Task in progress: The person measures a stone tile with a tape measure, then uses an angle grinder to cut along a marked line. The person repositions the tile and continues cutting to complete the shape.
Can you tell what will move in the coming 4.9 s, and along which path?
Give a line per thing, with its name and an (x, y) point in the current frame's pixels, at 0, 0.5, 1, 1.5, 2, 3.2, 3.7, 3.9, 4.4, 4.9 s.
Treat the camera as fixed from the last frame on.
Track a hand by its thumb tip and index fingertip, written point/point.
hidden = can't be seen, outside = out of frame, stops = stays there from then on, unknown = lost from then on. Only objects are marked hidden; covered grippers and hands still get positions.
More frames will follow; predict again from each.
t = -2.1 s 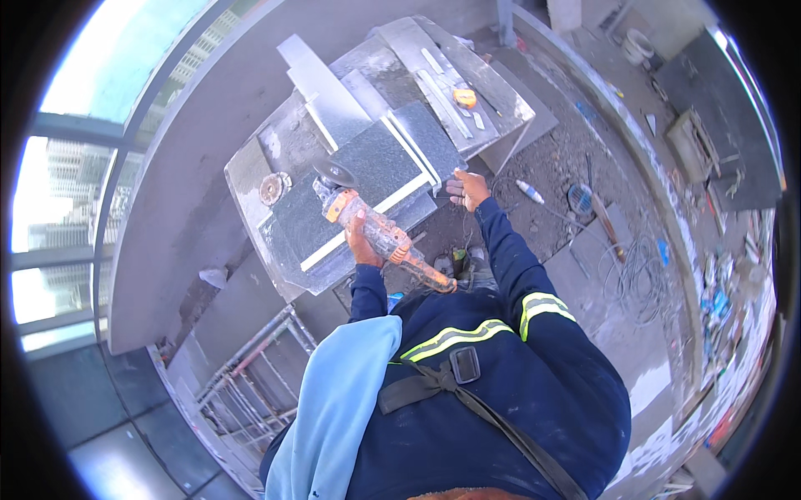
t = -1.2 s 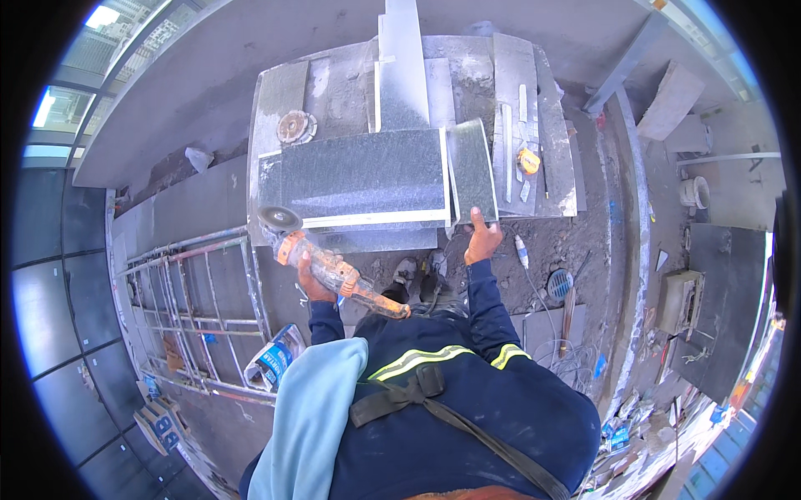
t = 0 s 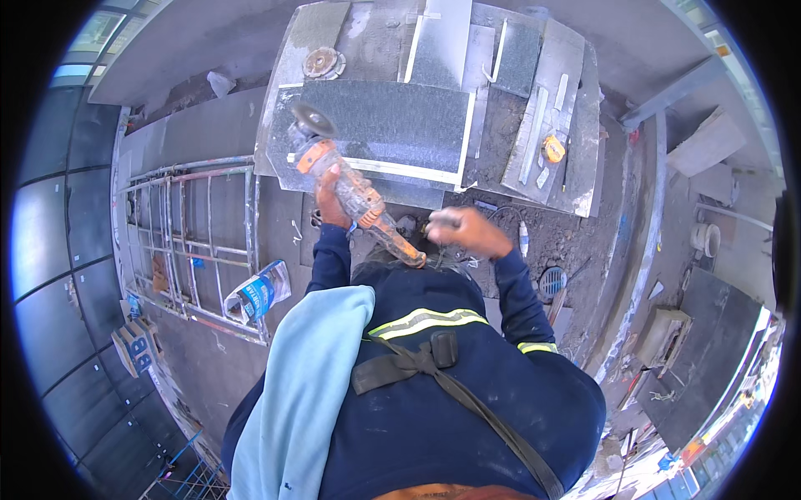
orange angle grinder: (352, 191) (477, 168) (515, 185) (500, 148) (503, 118) (567, 237) (558, 240) (549, 236) (515, 163) (465, 55)
large dark stone tile with taped lines: (386, 129) (386, 129) (384, 129) (392, 131) (406, 139) (432, 138) (443, 111) (442, 107) (436, 104) (436, 104)
left hand: (335, 169)/(345, 164) (490, 156)/(494, 146) (354, 116)/(351, 75) (331, 122)/(322, 79) (356, 159)/(321, 140) (436, 240)/(439, 180) (452, 211)/(452, 144) (444, 202)/(452, 138) (485, 165)/(498, 153) (476, 51)/(475, 55)
right hand: (435, 230)/(432, 216) (446, 248)/(446, 241) (457, 241)/(461, 240) (451, 201)/(453, 207) (459, 176)/(461, 185) (506, 257)/(512, 253) (501, 275)/(496, 284) (496, 276)/(493, 287) (469, 230)/(473, 236) (437, 112)/(476, 109)

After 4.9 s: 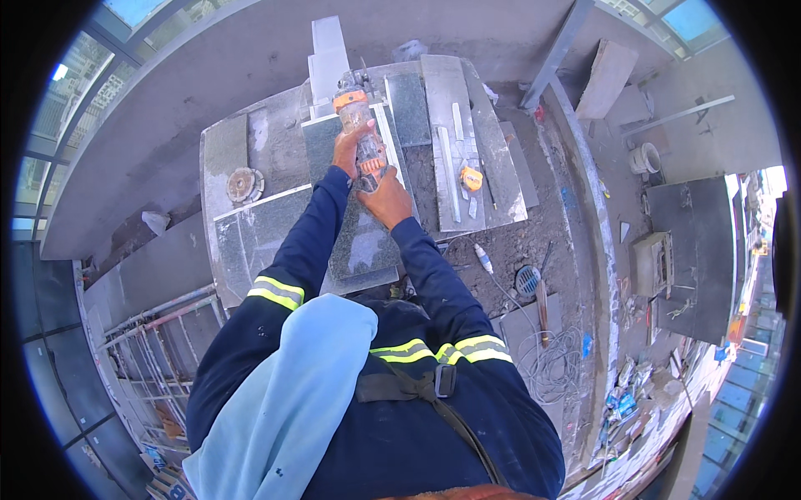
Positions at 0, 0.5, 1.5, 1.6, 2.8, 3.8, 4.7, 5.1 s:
left hand: (370, 124)/(371, 127) (374, 122)/(376, 126) (372, 124)/(374, 129) (372, 124)/(374, 129) (371, 126)/(374, 129) (369, 125)/(372, 129) (368, 122)/(372, 127) (347, 164)/(332, 150)
right hand: (359, 195)/(390, 175) (367, 188)/(382, 181) (364, 190)/(379, 183) (364, 190)/(378, 184) (360, 189)/(374, 185) (359, 188)/(375, 187) (362, 188)/(371, 186) (362, 195)/(376, 191)

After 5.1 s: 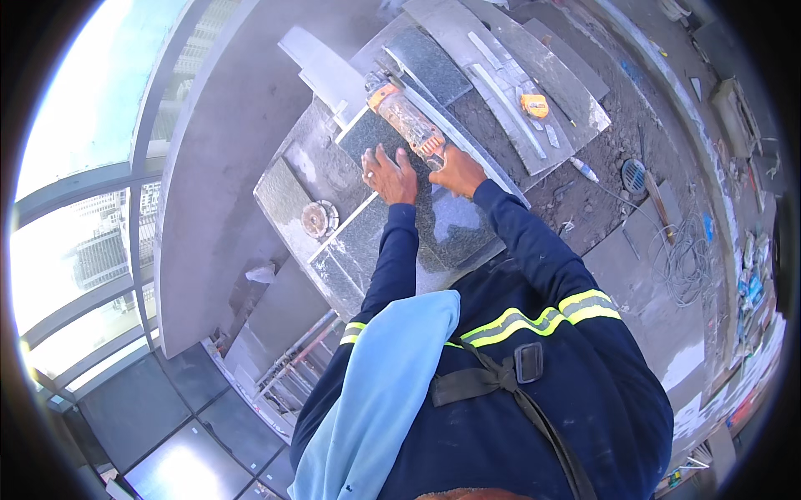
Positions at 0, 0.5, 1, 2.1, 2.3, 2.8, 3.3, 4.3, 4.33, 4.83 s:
left hand: (402, 151)/(380, 144) (416, 166)/(389, 152) stops

